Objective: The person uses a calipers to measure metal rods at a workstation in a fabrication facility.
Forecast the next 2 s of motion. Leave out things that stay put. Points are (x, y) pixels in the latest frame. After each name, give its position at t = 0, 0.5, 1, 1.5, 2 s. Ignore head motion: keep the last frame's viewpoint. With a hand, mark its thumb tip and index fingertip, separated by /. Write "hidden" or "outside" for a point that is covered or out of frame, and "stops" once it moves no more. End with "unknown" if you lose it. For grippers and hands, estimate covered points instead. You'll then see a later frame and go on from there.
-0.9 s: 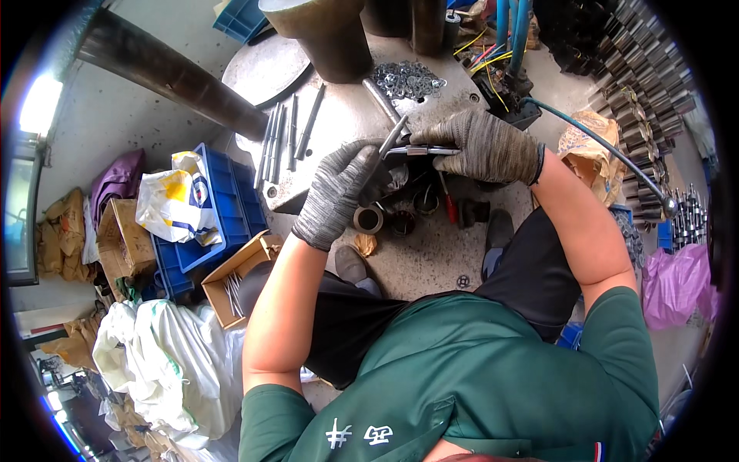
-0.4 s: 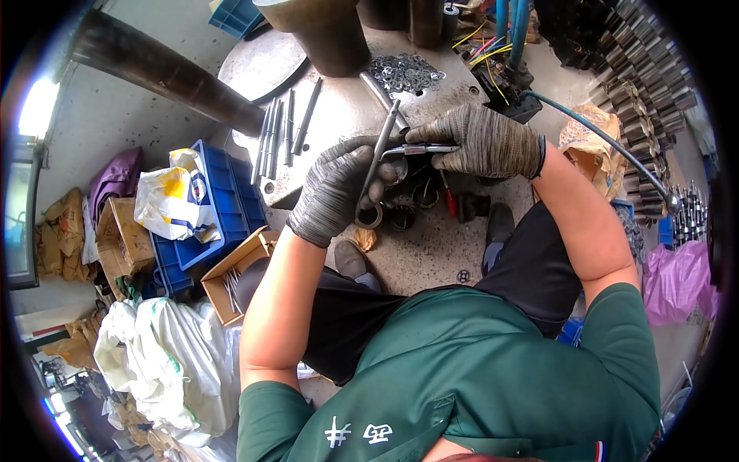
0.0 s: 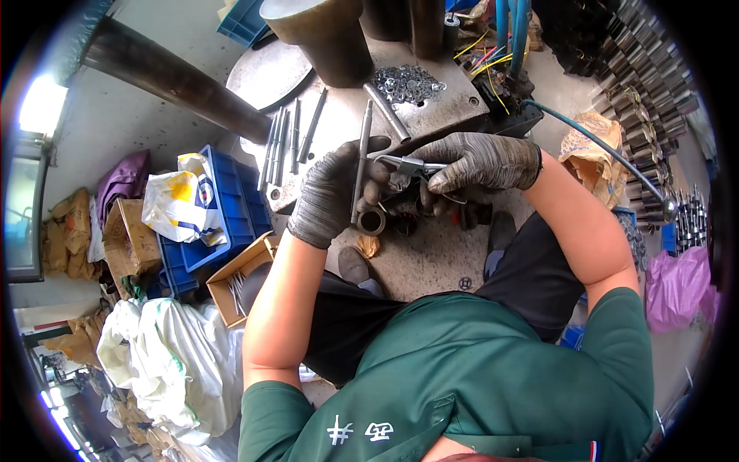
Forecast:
metal plier-like caliper tool: (416, 167) (471, 56) (461, 54) (453, 70) (455, 80)
bunch of thin metal rods: (283, 142) (283, 142) (324, 118) (352, 154) (340, 200)
left hand: (349, 144)/(384, 143) (279, 144)/(265, 136) (316, 137)/(295, 119) (351, 175)/(328, 128) (354, 182)/(353, 164)
right hand: (432, 186)/(405, 177) (474, 83)/(450, 57) (465, 83)/(441, 63) (454, 84)/(456, 60) (479, 75)/(468, 56)

